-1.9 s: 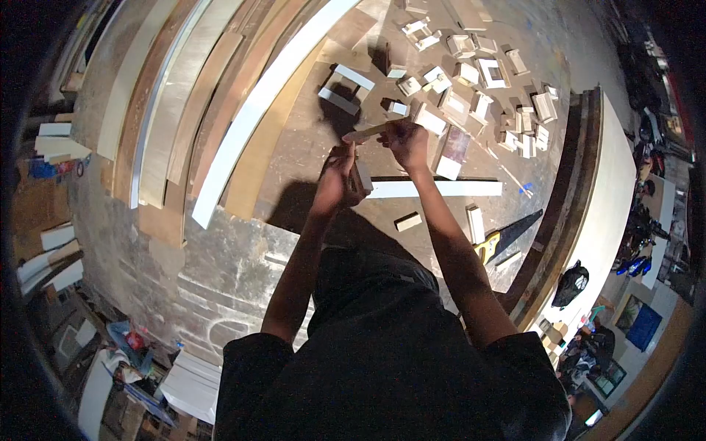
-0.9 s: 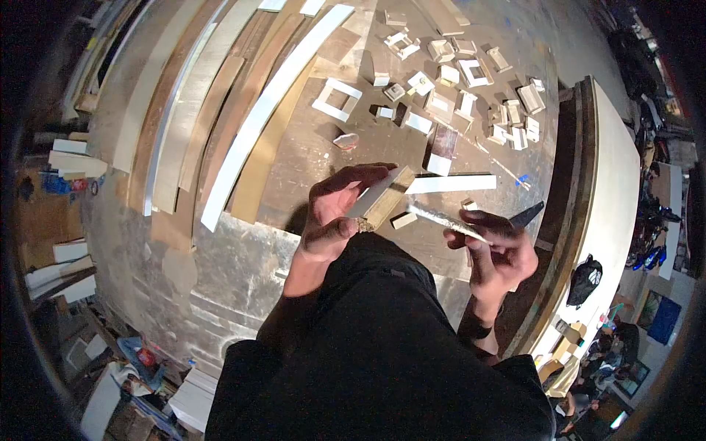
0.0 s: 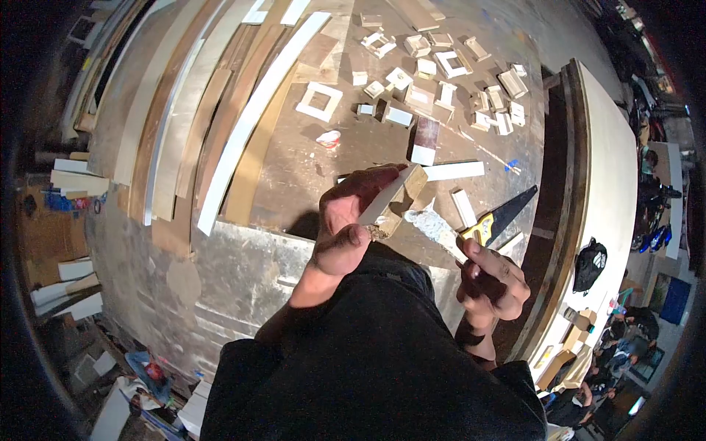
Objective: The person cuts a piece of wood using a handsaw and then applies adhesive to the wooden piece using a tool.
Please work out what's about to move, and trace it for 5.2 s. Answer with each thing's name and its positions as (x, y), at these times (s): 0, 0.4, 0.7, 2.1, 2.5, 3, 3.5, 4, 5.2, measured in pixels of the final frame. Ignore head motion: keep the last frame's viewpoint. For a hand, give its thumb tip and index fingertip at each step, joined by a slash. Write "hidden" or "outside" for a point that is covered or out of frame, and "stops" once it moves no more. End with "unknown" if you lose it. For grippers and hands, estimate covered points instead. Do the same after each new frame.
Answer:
small wooden block: (393, 200) (396, 190) (392, 194) (395, 229) (380, 216) (369, 205) (357, 199) (357, 187) (323, 163)
flat wooden glue spreader: (439, 234) (438, 224) (479, 234) (437, 247) (444, 255) (410, 259) (398, 250) (382, 238) (330, 135)
left hand: (360, 235)/(387, 163) (367, 223)/(393, 161) (370, 238)/(385, 150) (366, 288)/(395, 187) (353, 270)/(378, 174) (347, 246)/(371, 170) (328, 236)/(359, 159) (326, 224)/(358, 152) (333, 173)/(318, 140)
right hand: (468, 265)/(469, 262) (458, 264)/(469, 263) (502, 238)/(500, 224) (478, 228)/(466, 251) (455, 285)/(468, 270) (408, 282)/(421, 274) (399, 277)/(412, 263) (393, 263)/(406, 249) (339, 135)/(342, 135)

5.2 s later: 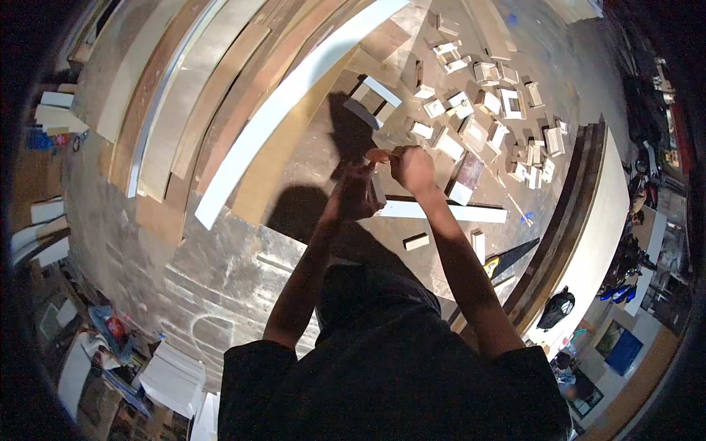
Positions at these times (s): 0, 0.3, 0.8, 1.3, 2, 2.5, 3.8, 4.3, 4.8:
small wooden block: (374, 191) (378, 188) (381, 191) (384, 195) (442, 258) (482, 322) (507, 325) (502, 325) (504, 336)
flat wooden glue spreader: (384, 154) (388, 155) (390, 156) (399, 153) (497, 286) (494, 335) (526, 309) (524, 304) (530, 324)
left hand: (381, 203)/(376, 163) (384, 196)/(378, 154) (385, 200)/(377, 158) (390, 207)/(380, 168) (424, 301)/(432, 218) (461, 371)/(480, 272) (488, 379)/(503, 272) (483, 378)/(497, 271) (486, 390)/(502, 279)
right hand: (395, 159)/(397, 159) (396, 154)/(398, 156) (401, 157)/(403, 159) (409, 156)/(414, 154) (514, 309)/(516, 299) (496, 352)/(512, 350) (523, 325)/(542, 325) (522, 318)/(541, 319) (537, 336)/(548, 336)

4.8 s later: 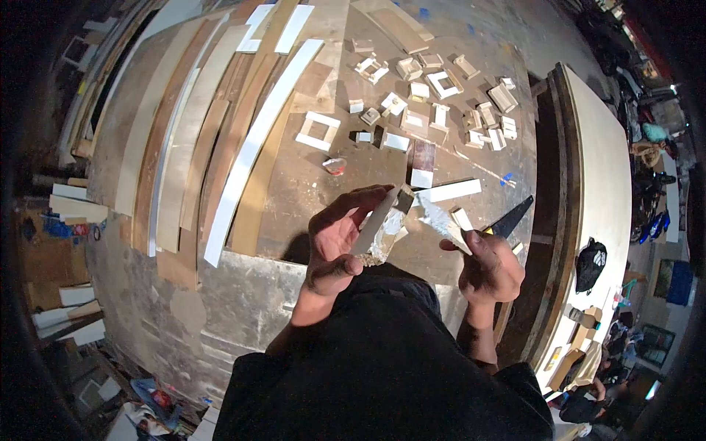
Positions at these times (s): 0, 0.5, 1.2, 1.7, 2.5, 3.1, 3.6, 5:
small wooden block: (383, 226) (387, 229) (388, 226) (383, 217) (386, 214) (387, 204) (382, 203) (380, 206)
flat wooden glue spreader: (443, 223) (443, 221) (435, 221) (427, 223) (445, 205) (426, 221) (421, 229) (431, 239)
left hand: (359, 273)/(374, 184) (361, 278)/(378, 190) (365, 271)/(377, 191) (366, 259)/(377, 182) (369, 258)/(380, 181) (368, 245)/(377, 174) (378, 249)/(370, 172) (363, 251)/(370, 174)
right hand: (473, 240)/(471, 227) (468, 242)/(469, 224) (459, 246)/(458, 229) (453, 248)/(448, 229) (465, 228)/(467, 212) (446, 254)/(446, 229) (443, 255)/(443, 232) (456, 254)/(452, 244)

